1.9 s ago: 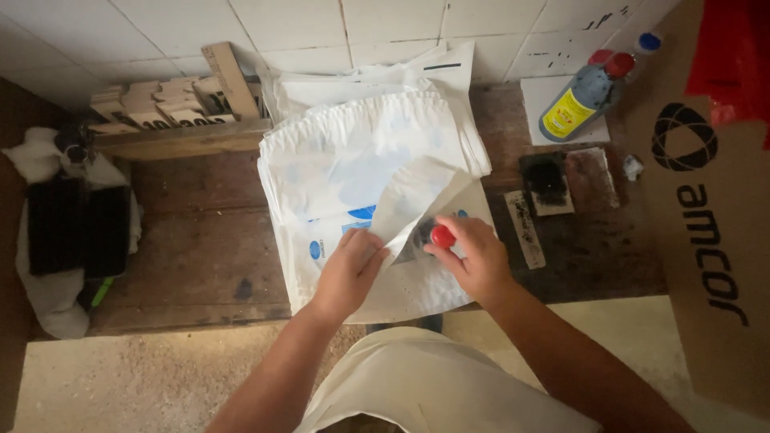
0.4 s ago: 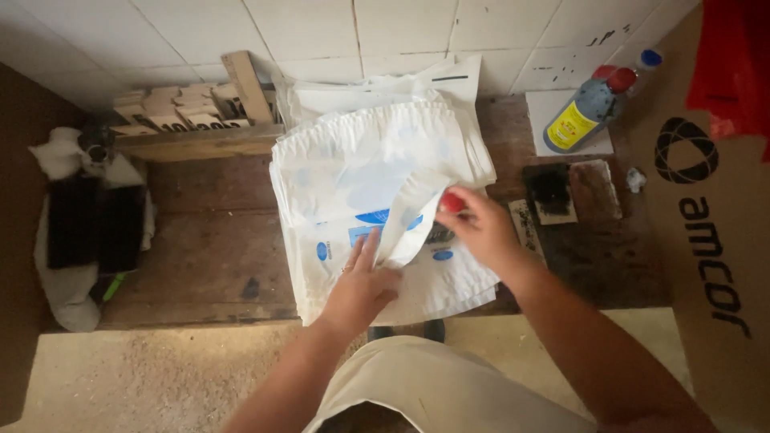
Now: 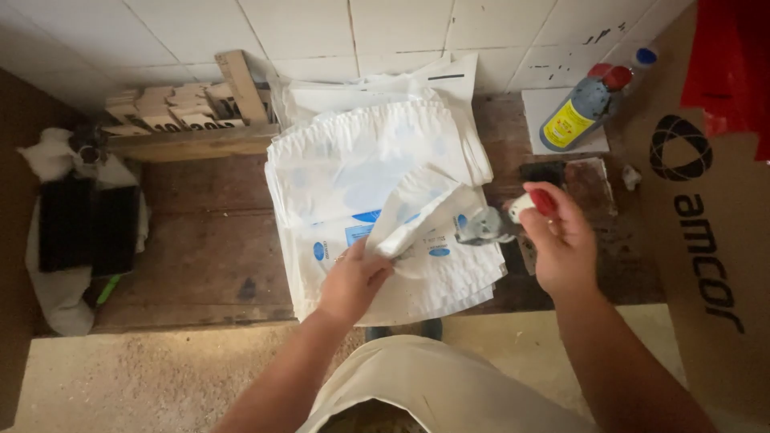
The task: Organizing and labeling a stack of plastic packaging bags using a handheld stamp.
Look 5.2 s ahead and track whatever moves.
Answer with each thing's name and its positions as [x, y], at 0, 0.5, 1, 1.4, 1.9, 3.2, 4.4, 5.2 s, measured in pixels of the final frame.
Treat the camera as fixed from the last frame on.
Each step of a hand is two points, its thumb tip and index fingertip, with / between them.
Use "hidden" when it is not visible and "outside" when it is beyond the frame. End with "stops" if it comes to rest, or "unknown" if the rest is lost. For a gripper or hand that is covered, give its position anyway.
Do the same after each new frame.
red-knobbed hand stamp: [505, 218] [436, 236] [494, 214] [431, 241] [498, 214] [573, 163] [497, 245] [453, 233]
left hand: [389, 272]/[392, 270] [384, 265]/[385, 259] [386, 271]/[391, 270] [387, 266]/[390, 260] [394, 280]/[396, 276] [380, 280]/[392, 279] [382, 257]/[384, 257] [381, 258]/[382, 261]
right hand: [523, 214]/[531, 190] [425, 242]/[435, 217] [507, 213]/[517, 184] [425, 250]/[433, 223] [509, 205]/[517, 180] [570, 163]/[592, 137] [503, 252]/[516, 218] [450, 241]/[463, 212]

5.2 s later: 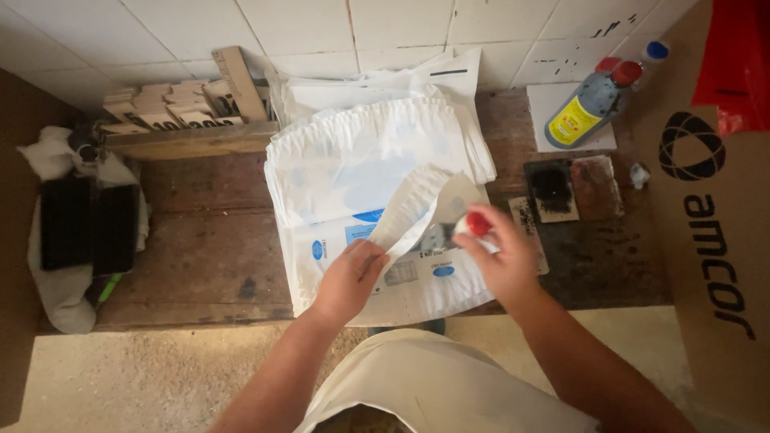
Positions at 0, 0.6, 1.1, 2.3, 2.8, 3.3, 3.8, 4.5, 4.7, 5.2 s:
red-knobbed hand stamp: [457, 231] [462, 240] [498, 249] [471, 265] [460, 240] [538, 261] [521, 263] [520, 269] [498, 274] [444, 232]
left hand: [384, 256]/[385, 259] [405, 293]/[400, 252] [371, 201]/[388, 198] [375, 253]/[374, 242] [393, 309]/[401, 283] [386, 282]/[400, 275] [401, 303]/[403, 288] [396, 284]/[395, 278] [389, 268]/[389, 262] [388, 259]/[390, 255]
right hand: [454, 239]/[467, 209] [483, 208]/[459, 206] [526, 219]/[492, 219] [473, 280]/[483, 246] [465, 249]/[474, 219] [562, 260]/[563, 235] [535, 270]/[546, 238] [538, 273]/[546, 243] [507, 282]/[517, 249] [433, 241]/[443, 215]

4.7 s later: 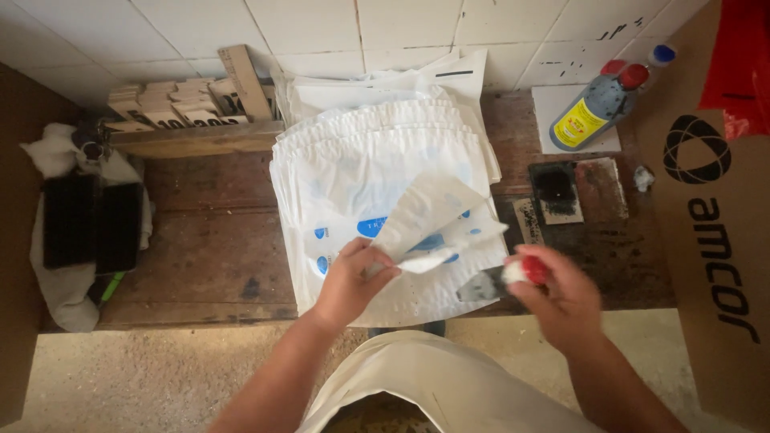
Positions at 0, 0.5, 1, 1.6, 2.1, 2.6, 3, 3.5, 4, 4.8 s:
red-knobbed hand stamp: [503, 278] [449, 235] [468, 213] [487, 250] [465, 220] [461, 247] [456, 227] [503, 250] [438, 224] [600, 167]
stack of white plastic bags with blue print: [386, 220] [388, 221] [387, 219] [387, 218] [389, 219] [387, 220] [388, 216] [385, 218] [385, 215] [400, 212]
left hand: [393, 271]/[393, 265] [392, 261]/[394, 258] [409, 300]/[419, 283] [388, 258]/[386, 259] [403, 302]/[406, 287] [384, 254]/[385, 251] [406, 309]/[410, 289] [387, 261]/[391, 260] [381, 236]/[375, 232] [354, 147]/[364, 133]
right hand: [512, 286]/[521, 253] [437, 244]/[448, 219] [474, 206]/[482, 186] [494, 252]/[504, 222] [465, 221]/[476, 195] [456, 256]/[465, 228] [456, 233]/[465, 205] [506, 257]/[517, 224] [429, 230]/[438, 206] [600, 168]/[619, 143]

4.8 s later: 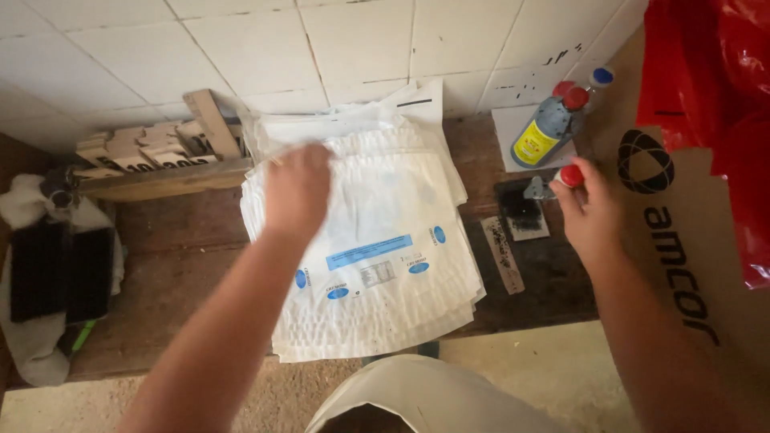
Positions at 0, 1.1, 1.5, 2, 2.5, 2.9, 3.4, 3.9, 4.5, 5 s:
red-knobbed hand stamp: [553, 183] [427, 259] [405, 251] [477, 257] [407, 265] [458, 244] [429, 277] [452, 245] [431, 278] [443, 244]
stack of white plastic bags with blue print: [367, 238] [351, 242] [353, 243] [353, 241] [338, 242] [355, 238] [352, 237] [363, 242] stops
left hand: [317, 179]/[327, 164] [345, 259]/[344, 257] [354, 282]/[352, 263] [356, 289]/[357, 288] [322, 224]/[316, 220] [366, 319]/[368, 297] [347, 243]/[347, 240] [373, 323]/[374, 307] [329, 221]/[319, 212] [370, 317]/[369, 300]
right hand: [553, 184]/[569, 159] [425, 266]/[432, 236] [397, 258]/[403, 231] [492, 260]/[505, 230] [402, 272]/[409, 245] [472, 247]/[485, 219] [426, 286]/[434, 257] [461, 249]/[470, 217] [426, 292]/[433, 261] [447, 252]/[454, 219]

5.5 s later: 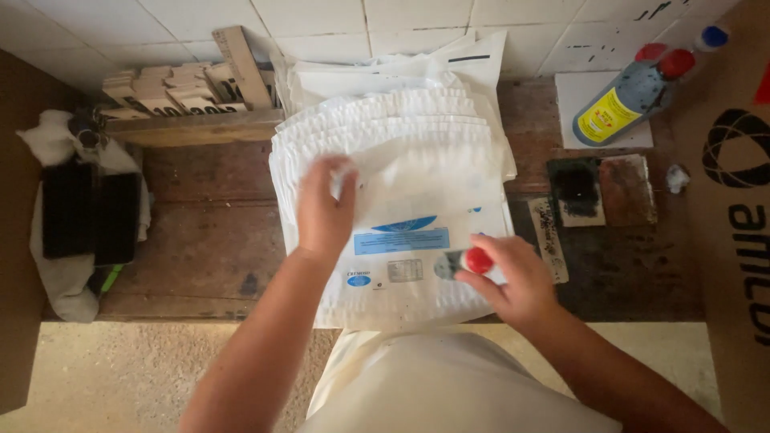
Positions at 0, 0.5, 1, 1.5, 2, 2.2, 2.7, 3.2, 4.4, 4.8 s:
red-knobbed hand stamp: [463, 262] [529, 199] [607, 167] [601, 159] [475, 256] [443, 251] [529, 230] [459, 271] [509, 273] [445, 260]
left hand: [355, 181]/[352, 173] [378, 301]/[385, 283] [382, 260]/[376, 267] [382, 263]/[382, 273] [346, 168]/[338, 152] [389, 276]/[402, 258] [364, 270]/[366, 267] [356, 241]/[354, 232] [386, 254]/[387, 250] [382, 267]/[383, 256]
right hand: [459, 276]/[471, 248] [540, 202]/[552, 173] [609, 169]/[628, 141] [604, 161]/[623, 134] [469, 267]/[481, 232] [439, 260]/[447, 231] [543, 235]/[566, 200] [454, 284]/[467, 254] [520, 285]/[531, 249] [439, 270]/[448, 242]

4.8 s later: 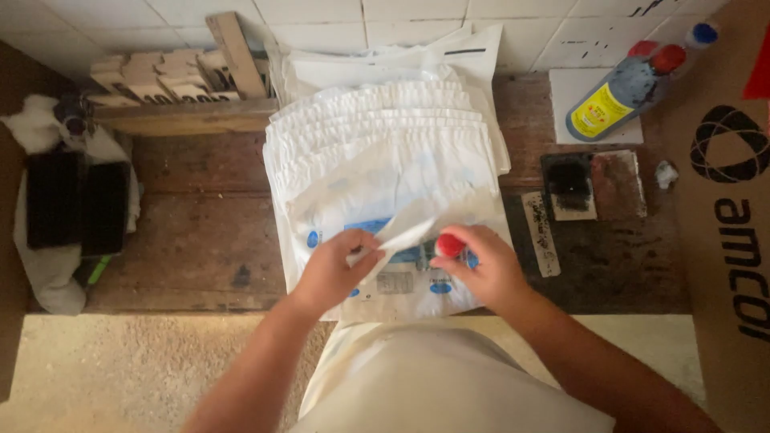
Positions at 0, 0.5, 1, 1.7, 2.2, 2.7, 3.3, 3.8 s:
red-knobbed hand stamp: [440, 249] [473, 227] [552, 239] [468, 239] [515, 172] [593, 152] [492, 222] [457, 204]
left hand: [377, 256]/[377, 245] [390, 305]/[402, 287] [393, 306]/[398, 288] [351, 152]/[344, 126] [392, 279]/[395, 260] [388, 247]/[386, 259] [380, 213]/[378, 211] [401, 258]/[404, 237]
right hand: [434, 258]/[443, 231] [507, 198]/[477, 206] [605, 216]/[559, 202] [466, 252]/[477, 219] [524, 175]/[542, 145] [596, 153]/[613, 125] [497, 223]/[513, 189] [456, 211]/[467, 180]

